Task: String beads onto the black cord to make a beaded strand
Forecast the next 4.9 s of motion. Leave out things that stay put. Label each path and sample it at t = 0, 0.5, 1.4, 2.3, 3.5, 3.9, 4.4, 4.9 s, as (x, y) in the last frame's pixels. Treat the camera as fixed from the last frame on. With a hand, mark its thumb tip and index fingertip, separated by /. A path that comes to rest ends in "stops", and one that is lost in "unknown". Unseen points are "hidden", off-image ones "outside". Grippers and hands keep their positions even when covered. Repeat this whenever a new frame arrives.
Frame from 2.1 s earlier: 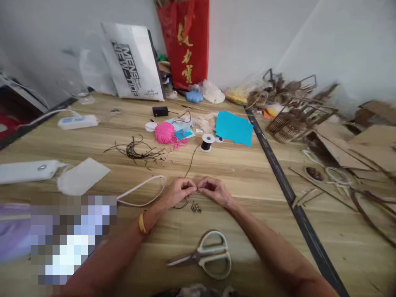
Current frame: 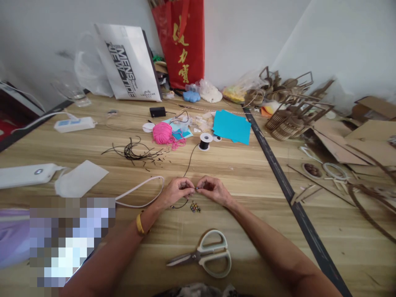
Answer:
right hand: (197, 191)/(199, 189) (198, 188)/(199, 189) (199, 190)/(198, 190) (198, 190)/(197, 191) (198, 191)/(198, 191) (198, 190)/(199, 191) (200, 186)/(201, 189) (200, 201)/(201, 201)

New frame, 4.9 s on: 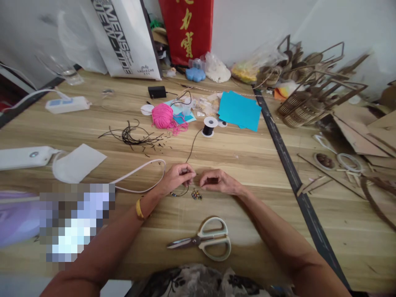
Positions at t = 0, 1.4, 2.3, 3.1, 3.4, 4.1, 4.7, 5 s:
small bead: hidden hidden (197, 188) (200, 177) stops
right hand: (202, 189)/(202, 189) (199, 196)/(198, 197) (199, 189)/(198, 190) (201, 177)/(201, 177) stops

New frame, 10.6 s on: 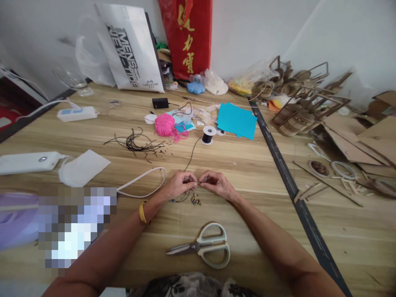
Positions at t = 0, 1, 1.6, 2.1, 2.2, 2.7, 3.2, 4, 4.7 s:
left hand: (198, 185)/(196, 185) (199, 185)/(198, 186) (200, 185)/(197, 186) (200, 185)/(196, 187) (200, 185)/(196, 187) (199, 186)/(197, 186) (196, 178)/(192, 181) (196, 178)/(192, 180) (199, 176)/(195, 178)
right hand: (200, 185)/(201, 184) (201, 183)/(201, 183) (201, 184)/(200, 184) (200, 184)/(199, 185) (200, 184)/(200, 186) (200, 185)/(200, 185) (193, 208)/(190, 198) (195, 192)/(196, 191) (198, 181)/(198, 183)

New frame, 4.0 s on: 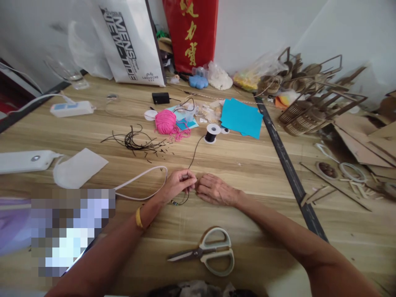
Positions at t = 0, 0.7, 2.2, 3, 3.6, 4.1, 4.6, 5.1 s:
right hand: (198, 195)/(199, 194) (201, 183)/(200, 185) (204, 201)/(200, 177) (218, 180)/(215, 177) (219, 188)/(215, 189) (213, 180)/(208, 178) (208, 182)/(202, 184) (209, 182)/(202, 184)

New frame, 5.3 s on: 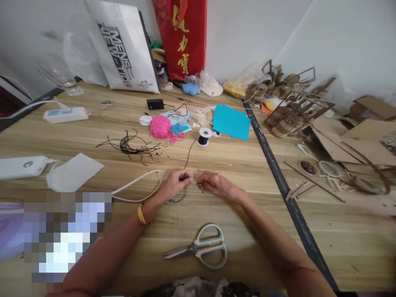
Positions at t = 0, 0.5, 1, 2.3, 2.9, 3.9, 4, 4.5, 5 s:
right hand: (204, 183)/(198, 185) (206, 183)/(205, 185) (207, 190)/(206, 194) (208, 180)/(208, 183) (207, 183)/(206, 185) (202, 183)/(202, 182) (200, 183)/(201, 183) (200, 180)/(200, 180) (200, 182)/(197, 182)

